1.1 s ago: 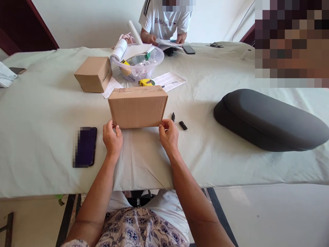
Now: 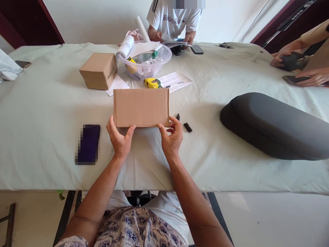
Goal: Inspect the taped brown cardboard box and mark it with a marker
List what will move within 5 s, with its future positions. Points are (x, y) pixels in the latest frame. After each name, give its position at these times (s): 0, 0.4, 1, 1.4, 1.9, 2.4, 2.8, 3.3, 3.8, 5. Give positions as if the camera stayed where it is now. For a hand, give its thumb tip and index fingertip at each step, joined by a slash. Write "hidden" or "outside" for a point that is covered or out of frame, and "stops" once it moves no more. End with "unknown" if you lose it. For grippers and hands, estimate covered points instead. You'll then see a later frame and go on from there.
left hand: (134, 125)/(111, 115) (119, 123)/(112, 115) (123, 126)/(116, 120) (123, 128)/(117, 123) (124, 125)/(117, 120) (133, 126)/(116, 118) (141, 128)/(111, 118) (132, 125)/(110, 114) (121, 125)/(112, 115) (124, 123)/(118, 123)
right hand: (158, 123)/(167, 118) (170, 122)/(169, 118) (166, 124)/(165, 122) (163, 127)/(162, 124) (163, 126)/(162, 123) (158, 125)/(168, 118) (144, 128)/(168, 115) (161, 123)/(170, 116) (177, 123)/(173, 118) (166, 123)/(166, 123)

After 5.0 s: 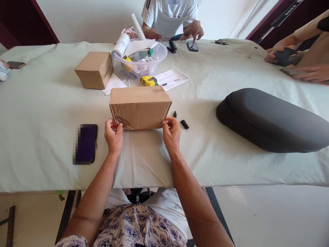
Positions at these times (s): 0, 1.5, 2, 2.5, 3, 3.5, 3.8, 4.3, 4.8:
taped brown cardboard box: (140, 108) (143, 103) (156, 106) (154, 104) (152, 106) (152, 104) (154, 97) (153, 101) (151, 108)
left hand: (121, 122)/(116, 122) (123, 121)/(122, 126) (137, 128)/(129, 117) (147, 136)/(128, 113) (144, 136)/(137, 124) (139, 133)/(138, 122) (138, 131)/(132, 116) (144, 134)/(135, 116) (133, 132)/(129, 119)
right hand: (163, 121)/(163, 121) (167, 132)/(168, 127) (167, 138)/(163, 140) (154, 139)/(149, 140) (148, 143)/(141, 145) (152, 131)/(163, 127) (165, 124)/(186, 110) (157, 126)/(170, 112) (171, 127)/(170, 124)

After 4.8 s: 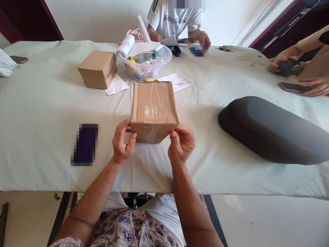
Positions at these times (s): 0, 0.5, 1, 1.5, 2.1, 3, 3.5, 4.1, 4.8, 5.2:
taped brown cardboard box: (153, 112) (148, 103) (142, 100) (141, 101) (143, 97) (144, 107) (146, 104) (148, 113) stops
left hand: (134, 135)/(130, 121) (133, 132)/(133, 130) (135, 129)/(132, 124) (140, 131)/(129, 124) (132, 128)/(126, 122) (130, 132)/(128, 130) (129, 128)/(129, 128) (134, 131)/(136, 129) (138, 134)/(141, 132) (133, 131)/(134, 129)
right hand: (173, 132)/(172, 128) (156, 132)/(156, 130) (152, 130)/(155, 130) (146, 132)/(154, 128) (153, 131)/(155, 128) (150, 134)/(154, 135) (149, 134)/(149, 135) (147, 140)/(145, 143) (147, 130)/(166, 116) (167, 124)/(168, 120)

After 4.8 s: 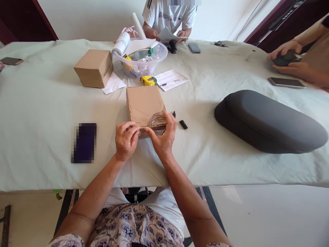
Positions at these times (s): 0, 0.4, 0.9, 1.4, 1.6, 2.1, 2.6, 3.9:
taped brown cardboard box: (146, 110) (146, 111) (142, 110) (141, 110) (142, 109) (142, 108) (141, 107) (143, 102)
left hand: (137, 130)/(139, 128) (132, 127)/(133, 126) (122, 121)/(121, 118) (120, 121)/(120, 119) (122, 121)/(122, 119) (131, 125)/(123, 119) (129, 131)/(124, 122) (127, 123)/(123, 114)
right hand: (145, 127)/(163, 112) (164, 120)/(165, 116) (154, 125)/(157, 120) (153, 125)/(157, 118) (155, 123)/(159, 116) (151, 127)/(156, 117) (151, 132)/(153, 126) (153, 125)/(156, 116)

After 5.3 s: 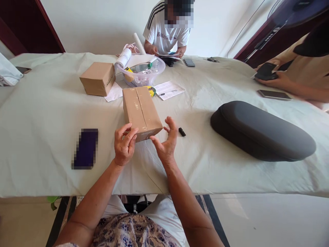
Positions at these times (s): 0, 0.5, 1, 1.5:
left hand: (134, 135)/(138, 130) (134, 136)/(138, 129) (127, 131)/(127, 120) (129, 131)/(122, 116)
right hand: (149, 135)/(167, 119) (157, 130)/(157, 124) (148, 133)/(151, 119) (144, 136)/(147, 123)

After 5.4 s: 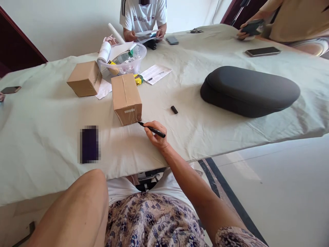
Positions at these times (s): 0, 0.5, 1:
black marker pen: (152, 130) (167, 109) (162, 112)
right hand: (146, 127)/(144, 127) (160, 108)/(158, 106) (156, 119)/(157, 110)

